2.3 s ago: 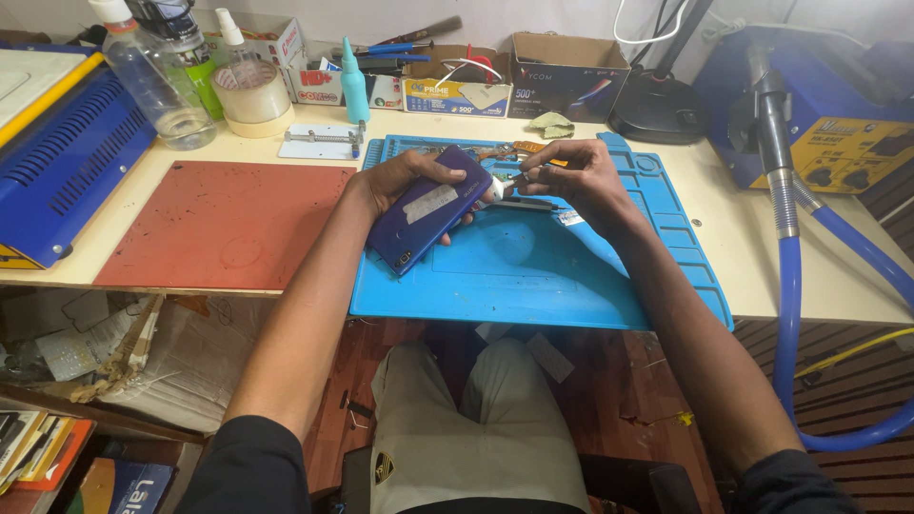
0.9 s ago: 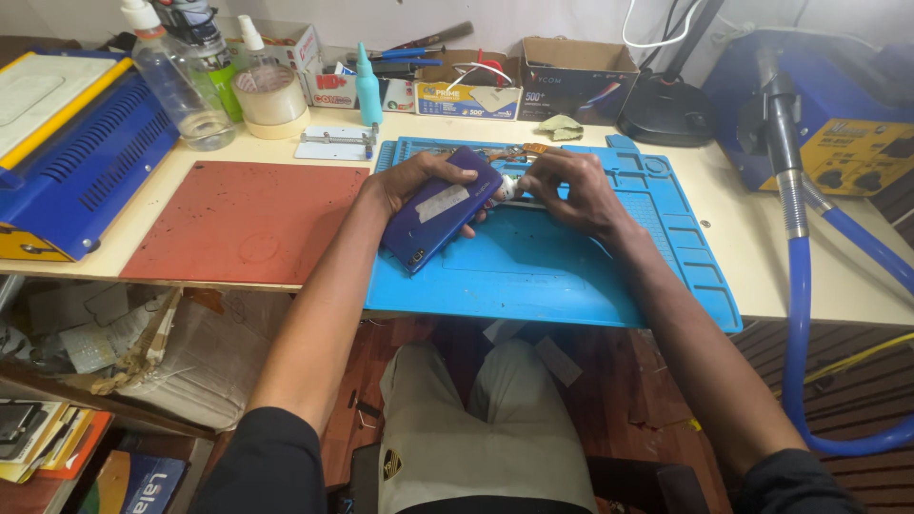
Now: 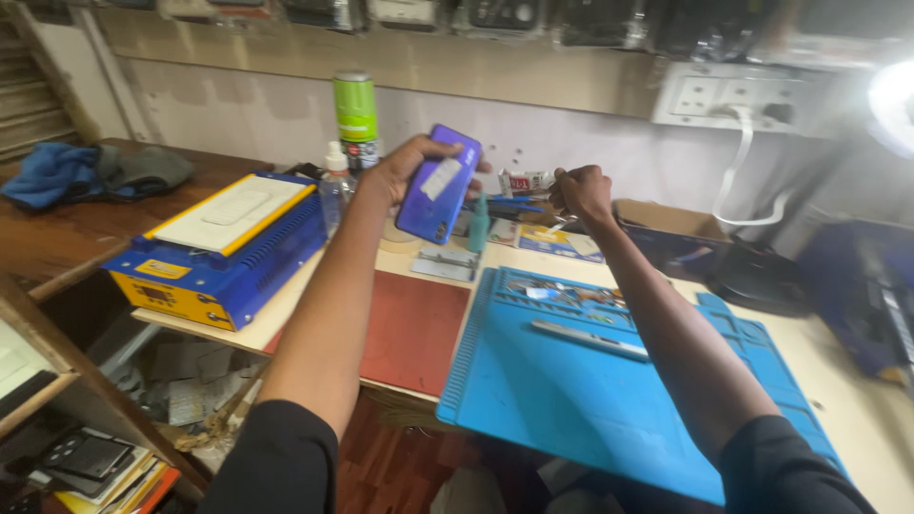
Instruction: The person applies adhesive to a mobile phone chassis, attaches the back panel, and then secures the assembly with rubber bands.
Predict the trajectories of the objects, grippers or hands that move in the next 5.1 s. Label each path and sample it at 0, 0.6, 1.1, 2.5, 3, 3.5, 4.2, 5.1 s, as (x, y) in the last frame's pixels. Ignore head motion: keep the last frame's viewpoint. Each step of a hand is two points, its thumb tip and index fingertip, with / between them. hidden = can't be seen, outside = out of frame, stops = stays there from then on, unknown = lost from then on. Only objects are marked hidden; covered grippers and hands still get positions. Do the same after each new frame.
purple smartphone: (438, 184) (523, 253) (574, 370) (571, 349) (661, 391) (594, 369) (306, 378) (590, 384)
thin white strip: hidden (715, 385) (730, 407) (733, 407) hidden hidden (391, 446) hidden
left hand: (460, 148)/(480, 161) (563, 229)/(575, 238) (624, 365)/(632, 378) (621, 345)/(626, 360) (725, 402)/(717, 410) (648, 372)/(644, 380) (358, 365)/(373, 369) (649, 387)/(648, 396)
right hand: (558, 170)/(554, 189) (607, 223)/(604, 224) (686, 384)/(675, 370) (694, 358)/(678, 345) (750, 423)/(741, 397) (723, 351)/(710, 341) (427, 405)/(412, 404) (706, 375)/(696, 353)

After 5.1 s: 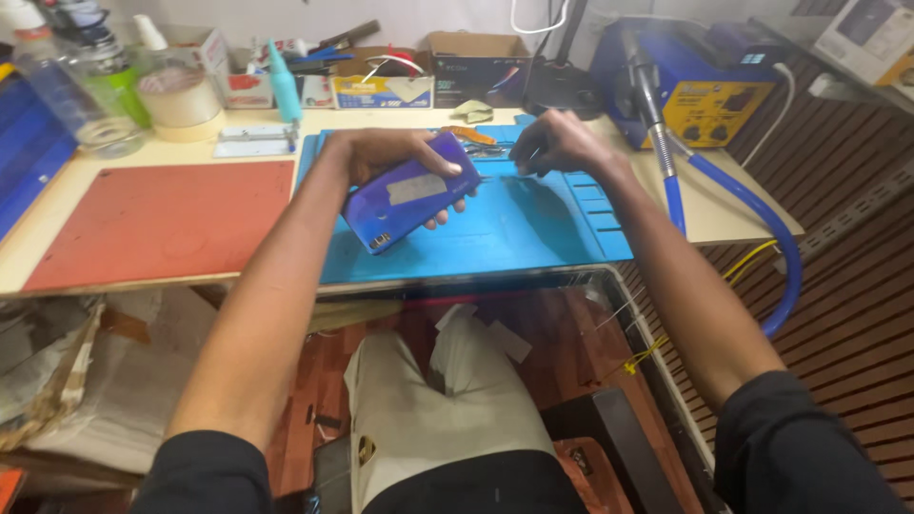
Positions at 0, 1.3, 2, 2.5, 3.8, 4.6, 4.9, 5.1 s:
purple smartphone: (411, 191) (141, 243) (387, 180) (395, 146) (197, 119) (201, 126) (194, 125) (193, 127)
left hand: (457, 174)/(466, 188) (166, 195)/(211, 197) (418, 118)/(447, 143) (424, 77)/(443, 119) (248, 101)/(270, 138) stops
right hand: (523, 167)/(514, 151) (272, 269)/(255, 278) (445, 151)/(434, 141) (444, 117)/(438, 109) (181, 30)/(169, 26) outside outside outside

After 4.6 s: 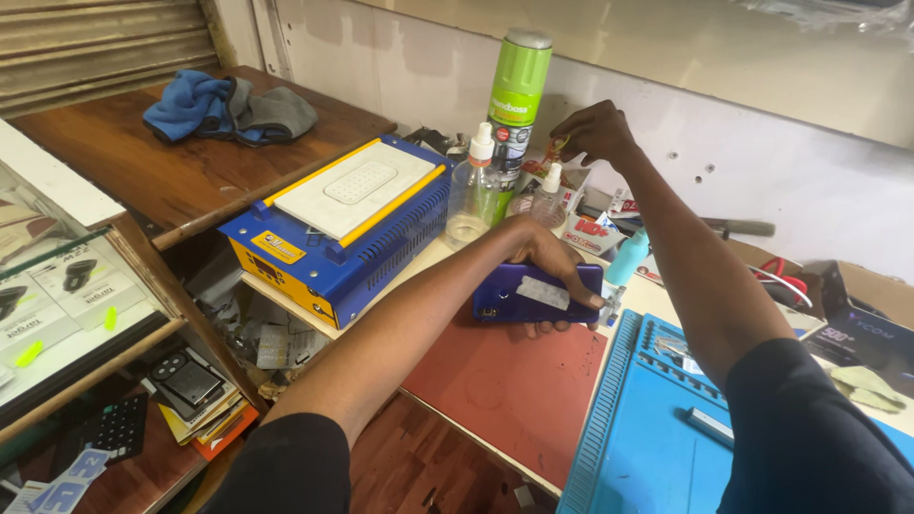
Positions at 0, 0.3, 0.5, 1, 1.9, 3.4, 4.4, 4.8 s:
purple smartphone: (537, 294) (533, 293) (532, 295) (526, 308) (446, 407) (542, 394) outside outside
bunch of yellow and red rubber bands: (557, 147) (565, 133) (574, 129) (616, 131) (535, 372) hidden (528, 375) (528, 375)
yellow rubber band: hidden hidden hidden hidden hidden (611, 335) outside outside
left hand: (599, 312)/(589, 329) (600, 309)/(587, 328) (599, 312)/(586, 326) (594, 322)/(577, 332) (519, 403)/(507, 400) (617, 380)/(612, 367) outside outside
right hand: (566, 149)/(557, 134) (578, 126)/(574, 113) (589, 112)/(583, 106) (631, 115)/(628, 102) (553, 367)/(552, 354) (633, 333)/(620, 329) outside outside

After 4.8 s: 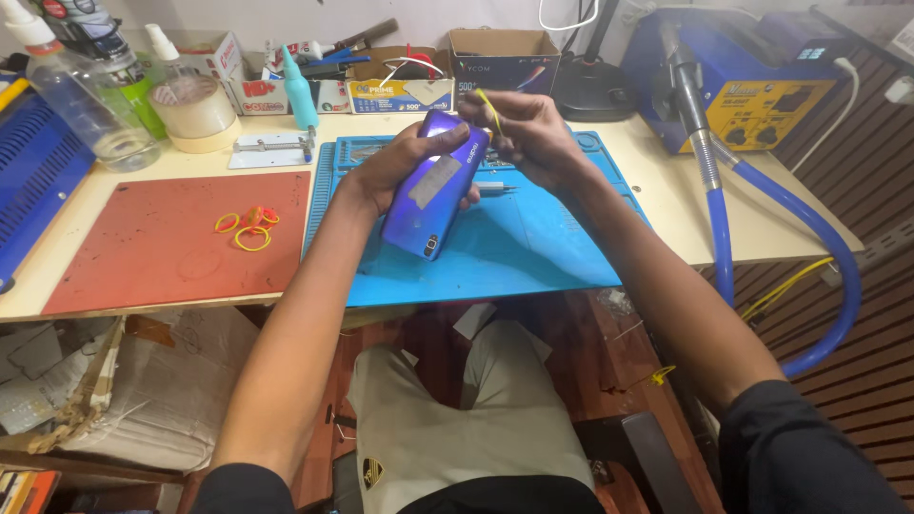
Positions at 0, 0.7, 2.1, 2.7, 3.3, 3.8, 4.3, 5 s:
purple smartphone: (436, 184) (437, 184) (441, 185) (436, 183) (401, 153) (446, 205) (414, 157) (425, 168)
yellow rubber band: (490, 111) (492, 145) (486, 157) (477, 152) (452, 125) (501, 186) (459, 125) (458, 121)
left hand: (465, 129)/(476, 143) (487, 156)/(500, 119) (487, 116)/(509, 142) (477, 119)/(498, 137) (405, 78)/(444, 122) (508, 177)/(497, 203) (455, 114)/(475, 135) (429, 95)/(480, 110)
right hand: (488, 116)/(470, 98) (477, 146)/(480, 135) (480, 169)/(489, 176) (481, 161)/(487, 181) (497, 149)/(500, 173) (500, 122)/(501, 140) (490, 173)/(479, 170) (483, 147)/(485, 125)

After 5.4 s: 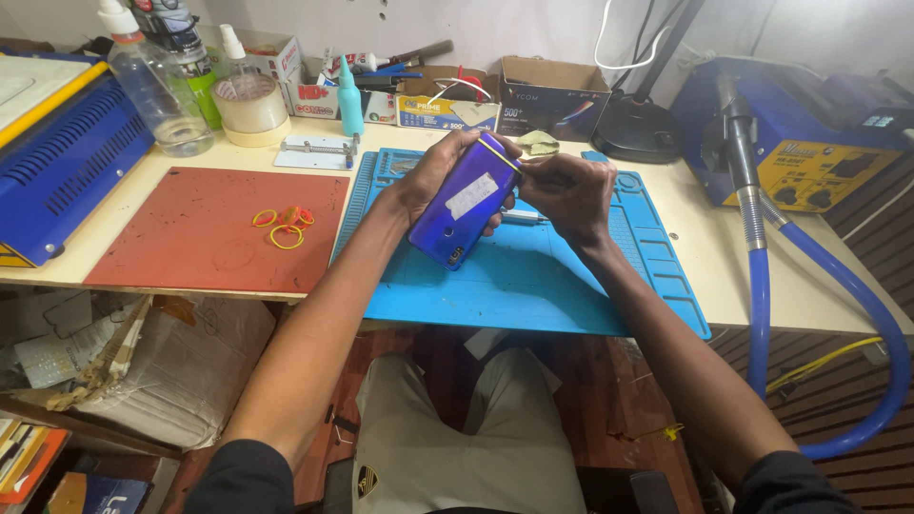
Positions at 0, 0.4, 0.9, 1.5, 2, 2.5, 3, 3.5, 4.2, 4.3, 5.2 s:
purple smartphone: (466, 198) (472, 192) (492, 188) (491, 191) (476, 170) (512, 220) (504, 223) (500, 224) (214, 220) (190, 239) (255, 234)
yellow rubber band: (498, 153) (479, 140) (488, 138) (484, 138) (440, 132) (475, 255) (468, 263) (467, 267) (211, 280) (190, 299) (241, 275)
left hand: (476, 126)/(521, 154) (488, 140)/(514, 130) (502, 142)/(508, 121) (513, 156)/(512, 133) (446, 122)/(469, 114) (519, 177)/(550, 199) (514, 164)/(547, 194) (509, 151)/(542, 195) (171, 136)/(250, 177) (138, 157)/(222, 197) (241, 158)/(287, 207)
right hand: (523, 176)/(528, 166) (534, 163)/(529, 148) (502, 194)/(505, 170) (510, 186)/(513, 190) (516, 188)/(512, 168) (529, 184)/(540, 147) (545, 171)/(537, 176) (532, 165)/(527, 174) (324, 220)/(319, 207) (313, 217)/(312, 206) (340, 174)/(331, 150)

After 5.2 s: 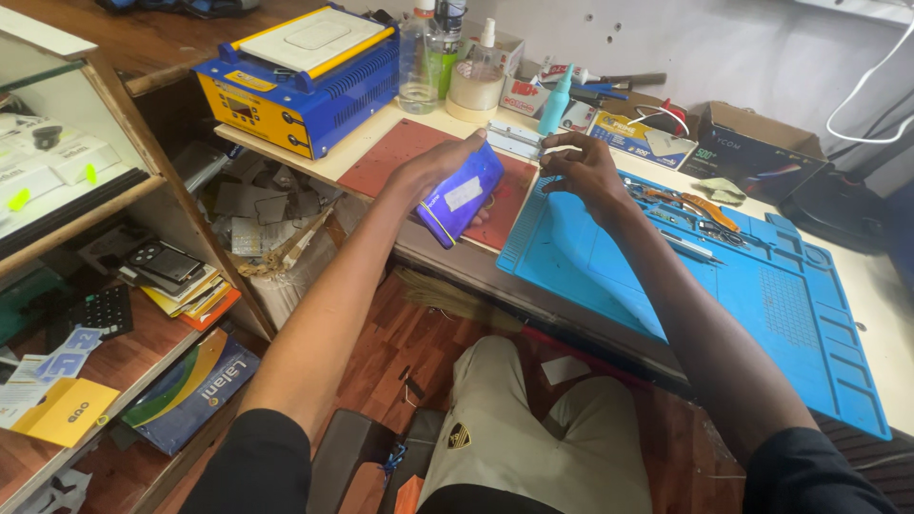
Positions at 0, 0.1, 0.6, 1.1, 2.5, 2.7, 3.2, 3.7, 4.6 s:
purple smartphone: (461, 193) (461, 188) (472, 182) (458, 186) (511, 192) (565, 203) (660, 252) (664, 261) (658, 237)
yellow rubber band: (437, 221) (437, 222) (449, 221) (434, 222) (481, 234) (533, 247) (610, 274) (615, 278) (604, 264)
red rubber band: hidden hidden hidden hidden (564, 170) (617, 180) (757, 231) (720, 217) (702, 216)
left hand: (482, 130)/(491, 181) (479, 124)/(491, 175) (483, 114)/(514, 160) (473, 122)/(499, 168) (526, 125)/(555, 173) (578, 133)/(619, 175) (708, 201)/(708, 248) (726, 220)/(727, 241) (707, 185)/(712, 232)
right hand: (547, 167)/(545, 146) (546, 165)/(547, 147) (541, 155)/(546, 145) (546, 157)/(552, 152) (571, 169)/(564, 171) (617, 183)/(605, 188) (815, 221)/(794, 221) (748, 230)/(727, 233) (717, 242)/(712, 263)

